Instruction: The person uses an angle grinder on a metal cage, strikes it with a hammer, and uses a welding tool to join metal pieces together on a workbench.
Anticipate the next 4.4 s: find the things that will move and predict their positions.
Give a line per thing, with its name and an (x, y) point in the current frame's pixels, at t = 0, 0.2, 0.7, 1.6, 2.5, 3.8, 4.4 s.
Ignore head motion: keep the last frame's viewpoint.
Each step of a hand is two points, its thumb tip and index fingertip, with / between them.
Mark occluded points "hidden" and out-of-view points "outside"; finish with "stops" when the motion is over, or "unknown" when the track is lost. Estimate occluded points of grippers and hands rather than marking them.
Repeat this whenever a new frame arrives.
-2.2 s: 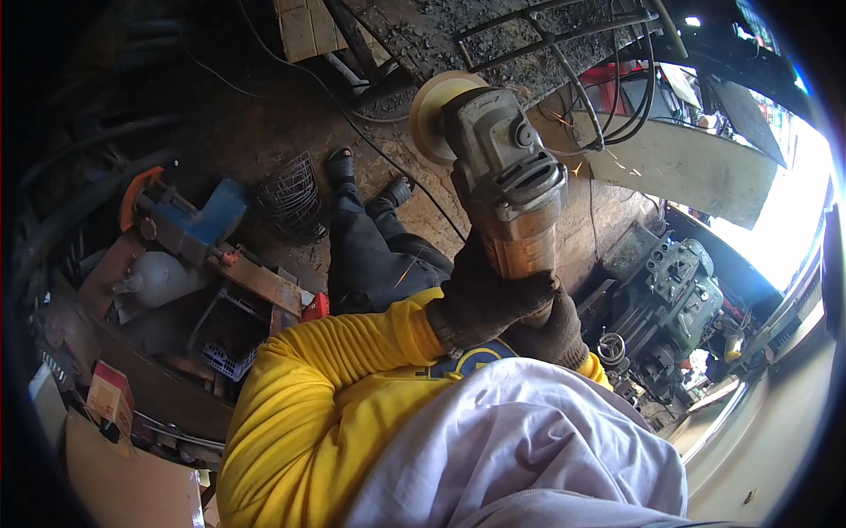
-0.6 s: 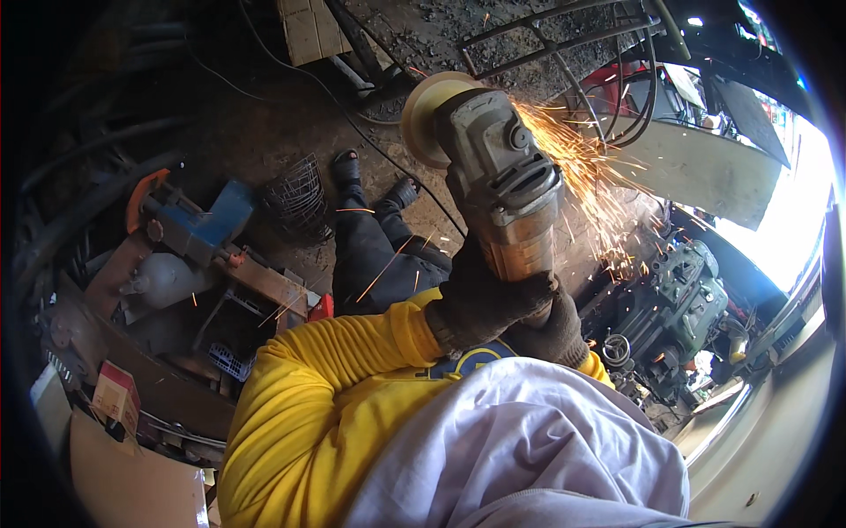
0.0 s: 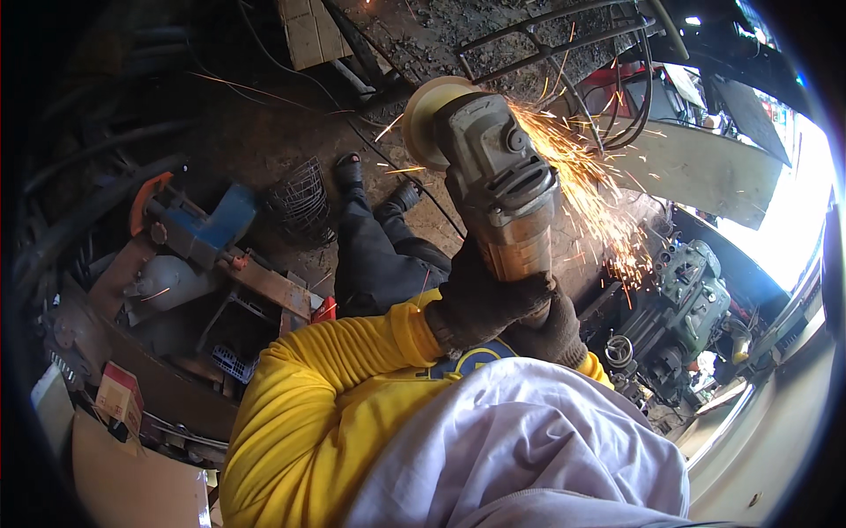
orange angle grinder: (506, 202) (505, 201) (508, 202) (447, 178) hidden hidden hidden
metal-handled hammer: hidden hidden hidden hidden (711, 32) (593, 264) (505, 193)
left hand: (545, 284)/(519, 229) (544, 283)/(519, 229) (542, 283)/(520, 230) (521, 289)/(486, 208) unknown
right hand: (494, 324)/(524, 267) (493, 325)/(523, 266) (494, 324)/(522, 266) (490, 312)/(509, 242) (683, 139)/(683, 115) (542, 280)/(522, 253) (460, 213)/(444, 189)

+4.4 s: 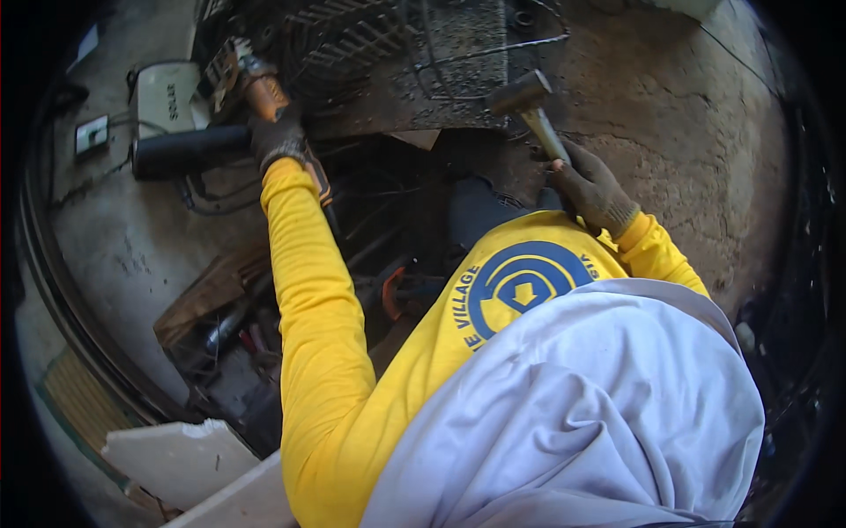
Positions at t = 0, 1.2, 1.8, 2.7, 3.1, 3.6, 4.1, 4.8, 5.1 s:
metal-handled hammer: (542, 128) (481, 151) (503, 149) (477, 152) (474, 151) (485, 152) (485, 148) (490, 151) (534, 177)
left hand: (298, 104)/(259, 113) (311, 118)/(264, 103) stops
right hand: (551, 161)/(541, 153) (509, 166)/(492, 158) (519, 165)/(499, 160) (505, 162)/(486, 162) (510, 162)/(488, 159) (507, 166)/(489, 165) (509, 161)/(484, 159) (517, 170)/(492, 168) (540, 196)/(534, 188)

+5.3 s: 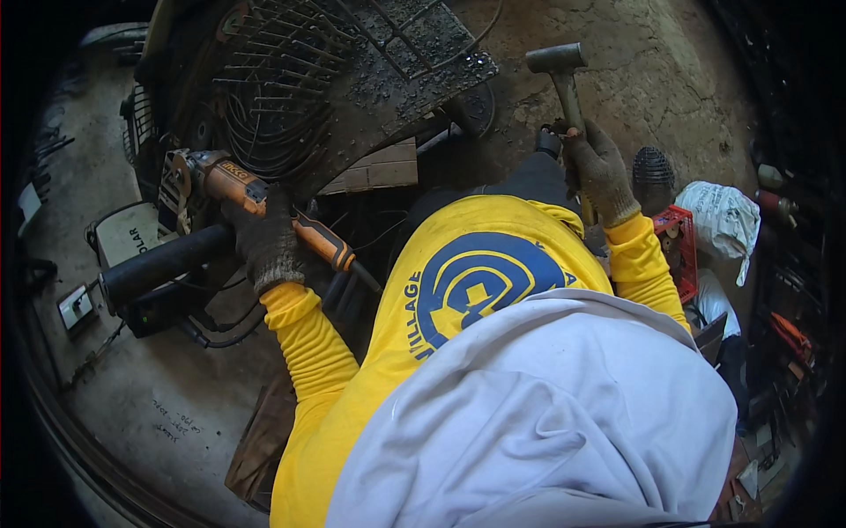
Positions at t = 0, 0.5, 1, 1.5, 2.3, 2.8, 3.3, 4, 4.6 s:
orange angle grinder: (239, 186) (230, 187) (224, 196) (223, 212) (227, 203) (217, 263) outside outside outside
metal-handled hammer: (567, 98) (572, 95) (568, 109) (627, 94) outside outside outside stops
left hand: (282, 187)/(226, 199) (272, 187)/(222, 206) (261, 197)/(226, 219) (256, 204)/(234, 238) (263, 185)/(245, 222) (268, 221)/(253, 275) outside outside outside
right hand: (568, 128)/(555, 129) (573, 123)/(563, 129) (570, 126)/(566, 128) (629, 102)/(628, 108) outside outside unknown

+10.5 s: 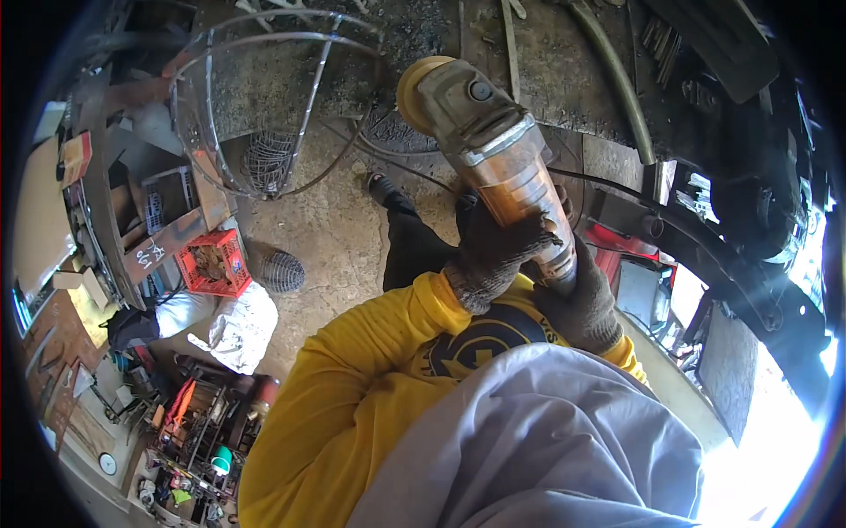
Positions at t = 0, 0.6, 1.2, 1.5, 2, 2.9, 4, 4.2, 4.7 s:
orange angle grinder: (500, 156) (483, 144) (473, 146) (473, 142) (553, 139) (595, 79) (579, 79) (592, 91) (592, 91)
thin metal rod: (461, 29) (461, 29) (461, 29) (461, 29) (461, 29) (461, 29) (425, 146) (436, 147) (418, 89)
left hand: (548, 227)/(540, 186) (532, 215)/(524, 176) (524, 209)/(510, 172) (513, 207)/(508, 168) (577, 244)/(553, 174) (613, 152)/(576, 104) (414, 244)/(414, 206) (421, 246)/(420, 204) (407, 251)/(401, 220)
right hand: (537, 289)/(557, 225) (531, 291)/(555, 225) (523, 284)/(549, 215) (522, 281)/(549, 218) (535, 291)/(544, 229) (575, 247)/(567, 197) (576, 212)/(598, 171) (594, 216)/(639, 176) (433, 161)/(435, 151)

